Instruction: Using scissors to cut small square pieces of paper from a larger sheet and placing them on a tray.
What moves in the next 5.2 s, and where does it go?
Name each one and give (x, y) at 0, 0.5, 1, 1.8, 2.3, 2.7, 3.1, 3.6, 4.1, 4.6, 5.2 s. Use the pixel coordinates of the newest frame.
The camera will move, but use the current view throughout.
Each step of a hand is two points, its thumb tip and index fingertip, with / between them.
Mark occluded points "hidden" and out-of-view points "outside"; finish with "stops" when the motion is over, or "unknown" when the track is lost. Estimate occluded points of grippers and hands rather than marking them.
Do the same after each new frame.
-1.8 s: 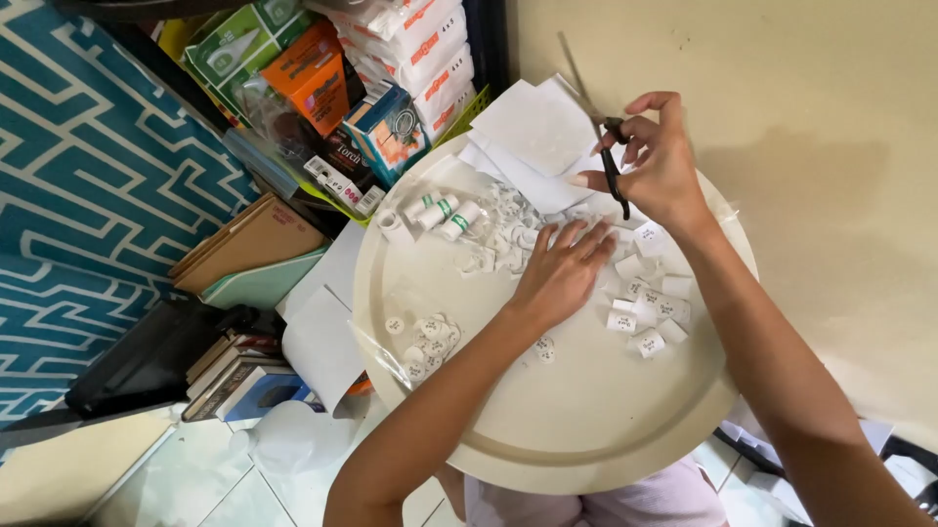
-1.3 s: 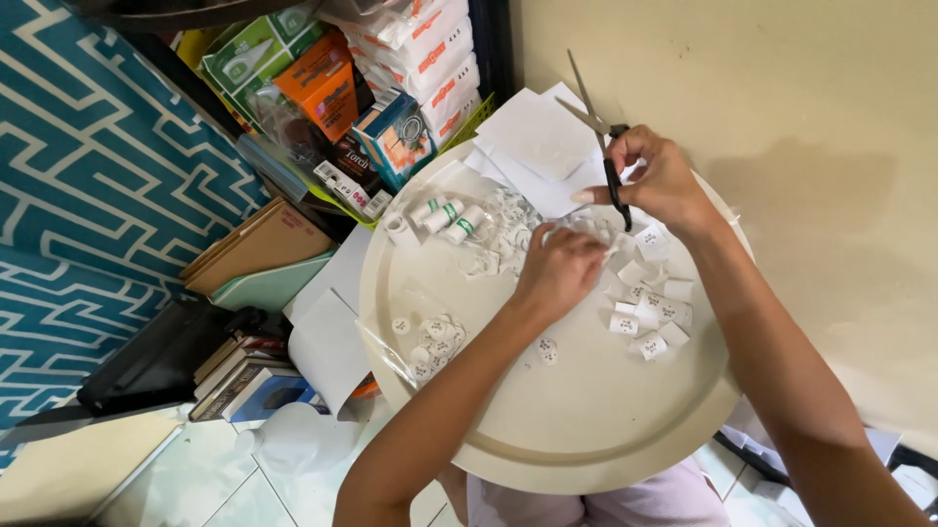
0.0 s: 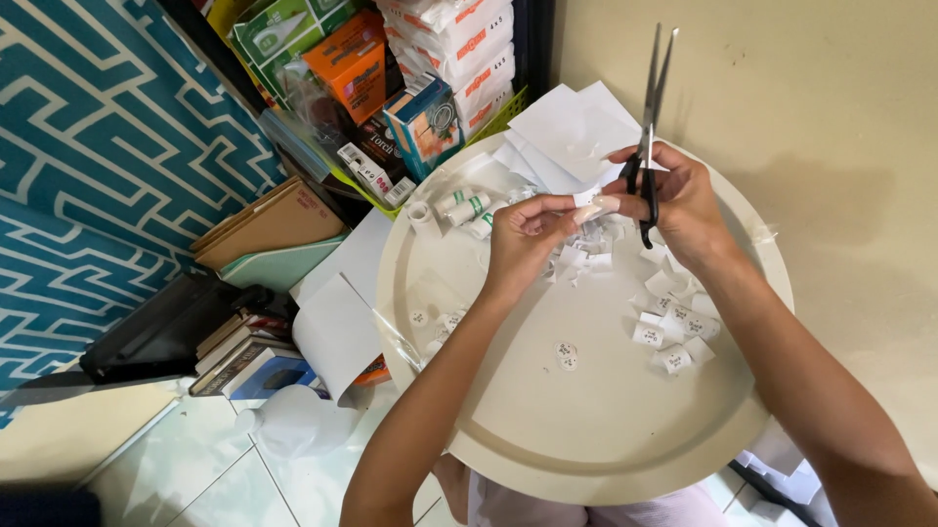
black-handled scissors: (646, 139) (639, 146) (605, 184) (615, 183) (653, 166) (646, 156) (658, 150) (554, 240) (573, 220) (570, 224) (571, 228)
small white printed paper square: (586, 199) (582, 204) (552, 184) (544, 184) (575, 200) (579, 212) (581, 213) (521, 178) (551, 188) (542, 189) (542, 189)
left hand: (586, 220)/(582, 199) (582, 216)/(583, 193) (542, 197)/(540, 180) (540, 196)/(532, 173) (576, 214)/(574, 199) (571, 218)/(570, 191) (577, 227)/(571, 204) (517, 190)/(504, 181) (557, 203)/(547, 204) (550, 201)/(544, 210) (547, 202)/(545, 209)
right hand: (599, 206)/(612, 160) (588, 213)/(601, 166) (575, 245)/(571, 201) (567, 244)/(574, 202) (584, 212)/(606, 175) (589, 223)/(603, 180) (596, 202)/(609, 164) (537, 300)/(541, 281) (545, 277)/(547, 248) (547, 282)/(549, 257) (545, 280)/(552, 261)

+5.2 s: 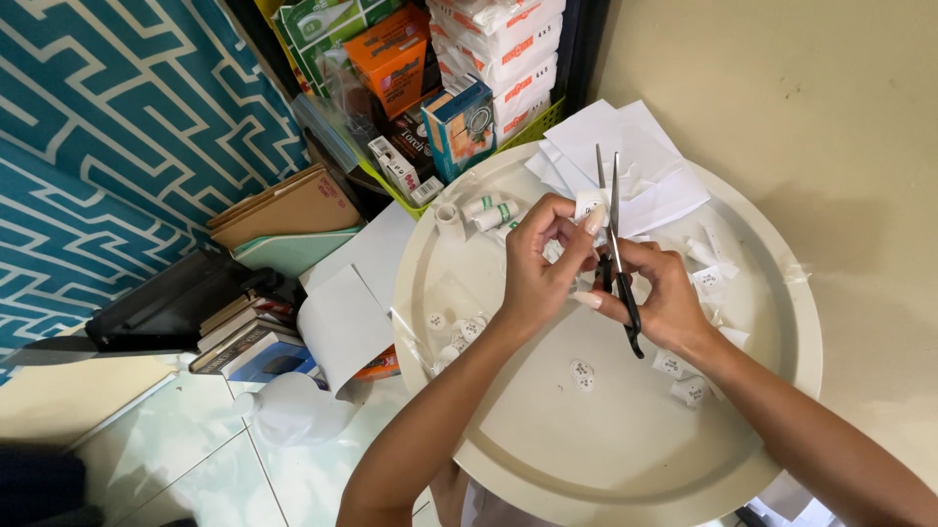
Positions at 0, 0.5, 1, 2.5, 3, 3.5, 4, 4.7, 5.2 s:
black-handled scissors: (611, 249) (614, 250) (611, 248) (608, 252) (601, 257) (601, 251) (602, 248) (662, 201) (665, 189)
small white printed paper square: (591, 206) (590, 205) (586, 203) (576, 201) (578, 208) (576, 205) (565, 243) (559, 214) (569, 223)
left hand: (595, 220)/(591, 227) (595, 221)/(585, 227) (588, 217)/(581, 222) (574, 218)/(570, 209) (594, 227)/(574, 209) (602, 236)/(576, 208) (606, 242)/(574, 210) (581, 224)/(565, 213) (592, 231)/(577, 219)
right hand: (578, 299)/(587, 280) (581, 299)/(589, 277) (583, 301)/(589, 279) (580, 298)/(589, 281) (577, 337)/(568, 274) (576, 315)/(620, 296) (589, 319)/(618, 281) (624, 256)/(668, 230) (627, 251)/(666, 235)

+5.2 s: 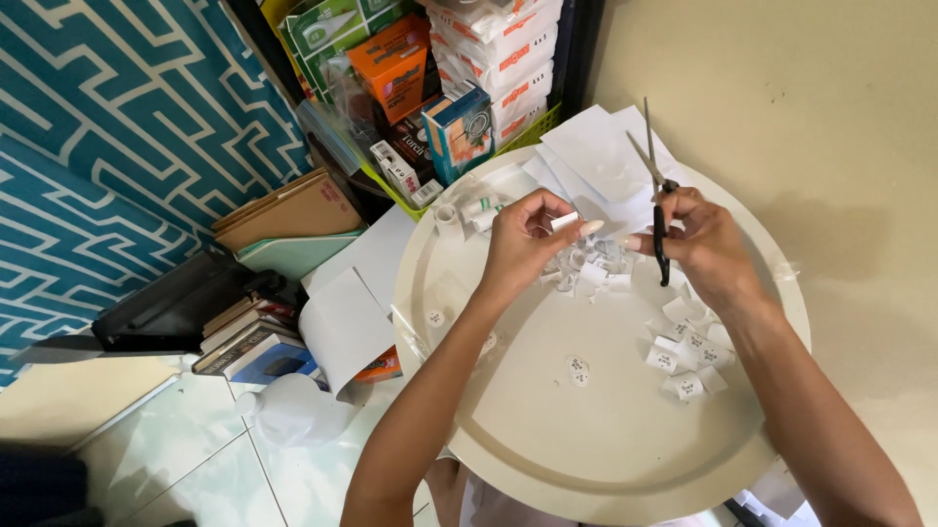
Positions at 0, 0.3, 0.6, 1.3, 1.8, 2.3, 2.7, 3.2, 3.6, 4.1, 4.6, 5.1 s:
black-handled scissors: (657, 189) (667, 182) (658, 185) (628, 198) (669, 172) (595, 240) (591, 241) (596, 231) (597, 229) (598, 233) stops
small white printed paper square: (564, 221) (568, 224) (569, 224) (594, 245) (607, 224) (518, 167) (530, 171) (567, 191) (569, 192) (568, 192) (563, 195) (559, 195)
left hand: (587, 229)/(573, 218) (586, 231)/(574, 221) (589, 233)/(576, 223) (609, 269)/(590, 214) (592, 227)/(590, 213) (503, 173)/(496, 159) (516, 177)/(511, 162) (560, 195)/(554, 188) (558, 197)/(554, 190) (560, 195)/(551, 189) (550, 194)/(544, 187) (545, 192)/(537, 186)
right hand: (621, 248)/(658, 233) (625, 242)/(668, 239) (627, 246)/(659, 235) (608, 260)/(630, 187) (621, 230)/(649, 186) (638, 294)/(590, 271) (624, 298)/(586, 276) (610, 281)/(577, 254) (613, 284)/(579, 251) (612, 287)/(584, 248) (611, 286)/(588, 248) (610, 289)/(589, 254)

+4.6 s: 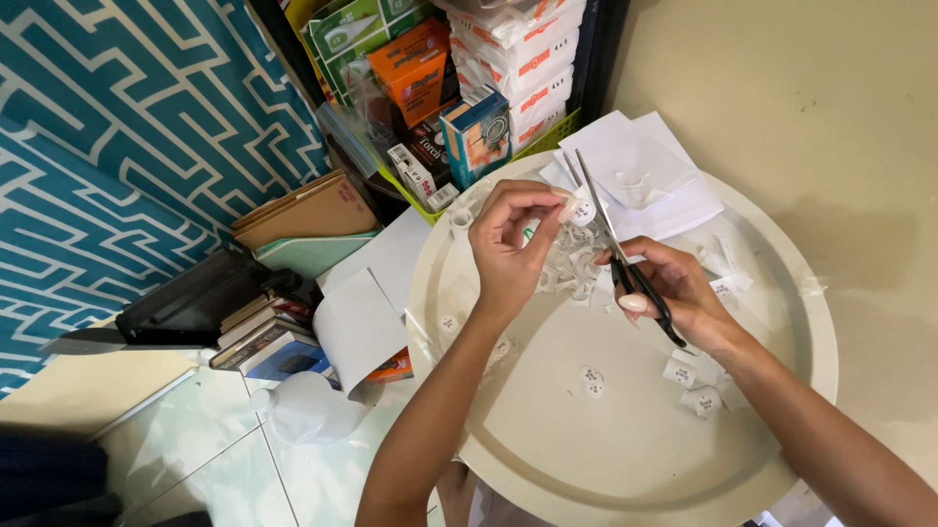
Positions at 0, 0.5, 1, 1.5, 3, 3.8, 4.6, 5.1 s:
left hand: (567, 206)/(560, 199) (562, 204)/(553, 198) (554, 202)/(543, 191) (573, 215)/(571, 217) (579, 215)/(577, 216) (569, 212)/(566, 212) (555, 206)/(555, 205) (564, 212)/(566, 212)
right hand: (628, 301)/(604, 261) (626, 304)/(605, 266) (626, 306)/(606, 266) (609, 308)/(598, 257) (618, 305)/(601, 260) (618, 306)/(602, 263) (617, 308)/(604, 265) (608, 307)/(600, 259)

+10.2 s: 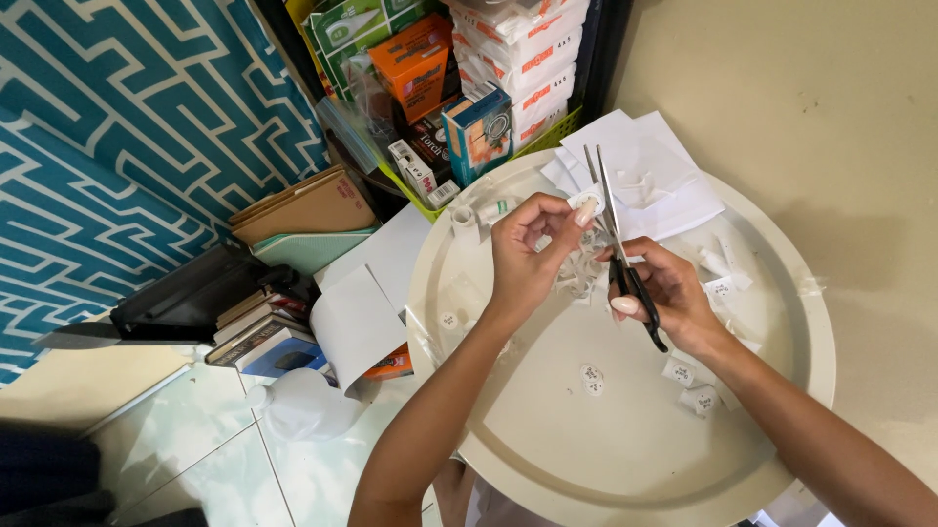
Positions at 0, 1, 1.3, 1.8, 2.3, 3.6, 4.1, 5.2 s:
left hand: (589, 215)/(582, 218) (585, 214)/(580, 219) (580, 214)/(578, 217) (576, 211)/(574, 215) (569, 210)/(565, 213) (566, 211)/(567, 209) (580, 217)/(579, 217) (577, 214)/(575, 215)

